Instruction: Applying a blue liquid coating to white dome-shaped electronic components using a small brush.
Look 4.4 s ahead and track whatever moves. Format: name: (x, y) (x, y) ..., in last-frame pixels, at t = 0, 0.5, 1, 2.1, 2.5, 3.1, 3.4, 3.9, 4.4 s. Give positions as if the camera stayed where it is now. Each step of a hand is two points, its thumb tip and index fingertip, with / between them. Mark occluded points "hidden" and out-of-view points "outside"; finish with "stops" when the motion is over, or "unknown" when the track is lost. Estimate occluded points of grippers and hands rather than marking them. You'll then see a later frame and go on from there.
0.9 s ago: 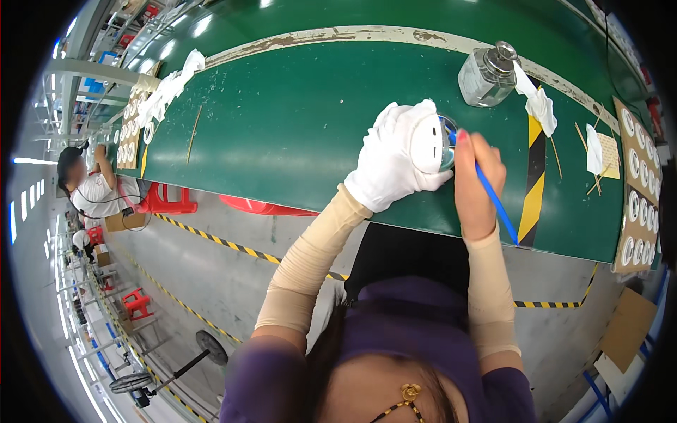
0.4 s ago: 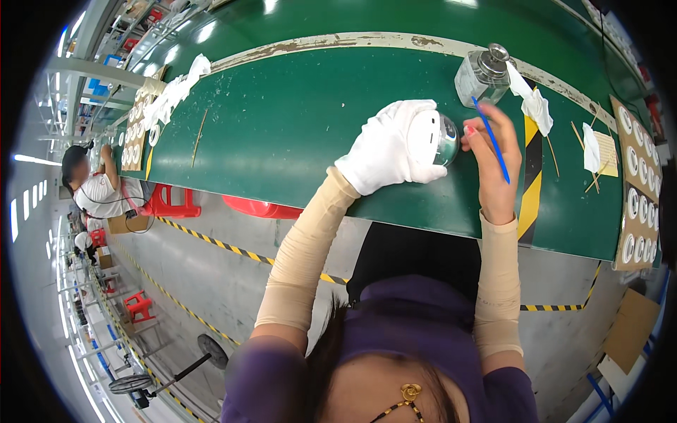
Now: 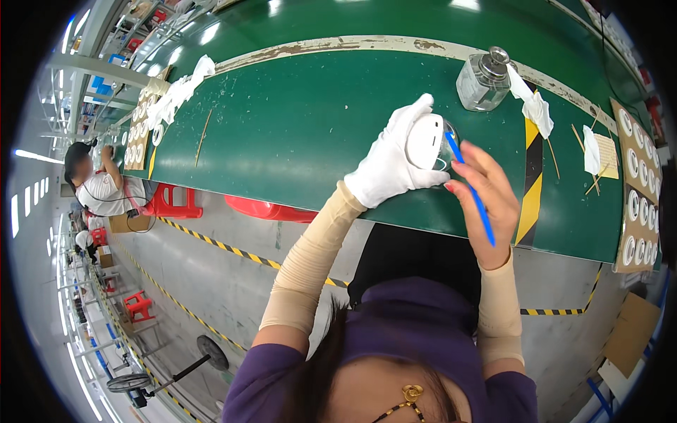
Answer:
small blue brush tool: (472, 187) (462, 189) (462, 216) (456, 210) (449, 221) (470, 185) (476, 177) (480, 187) (485, 174)
left hand: (446, 181)/(430, 103) (447, 176)/(433, 111) (448, 176)/(432, 112) (450, 176)/(433, 110) (449, 175)/(434, 109) (450, 175)/(433, 111) (450, 175)/(433, 110) (451, 177)/(432, 112) (444, 177)/(441, 118)
right hand: (453, 182)/(460, 163) (451, 175)/(455, 166) (453, 194)/(454, 187) (444, 186)/(447, 179) (439, 195)/(439, 189) (458, 168)/(456, 158) (460, 162)/(460, 150) (464, 157)/(460, 149) (465, 151)/(462, 140)

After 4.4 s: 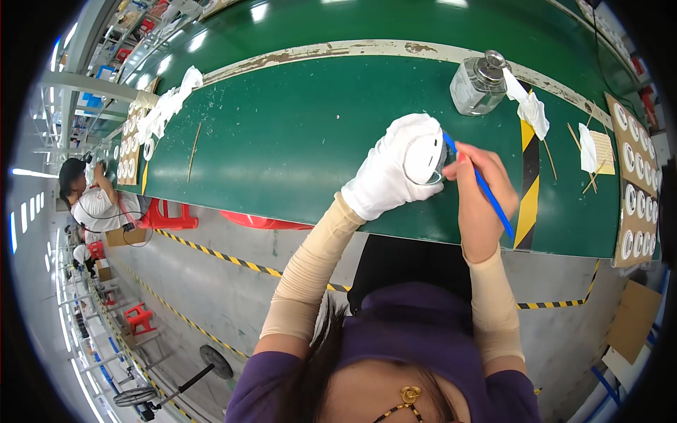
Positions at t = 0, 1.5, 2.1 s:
small blue brush tool: (481, 183) (475, 198) (473, 198)
right hand: (460, 161)/(457, 149) (458, 175)/(451, 161) (457, 176)/(449, 161)

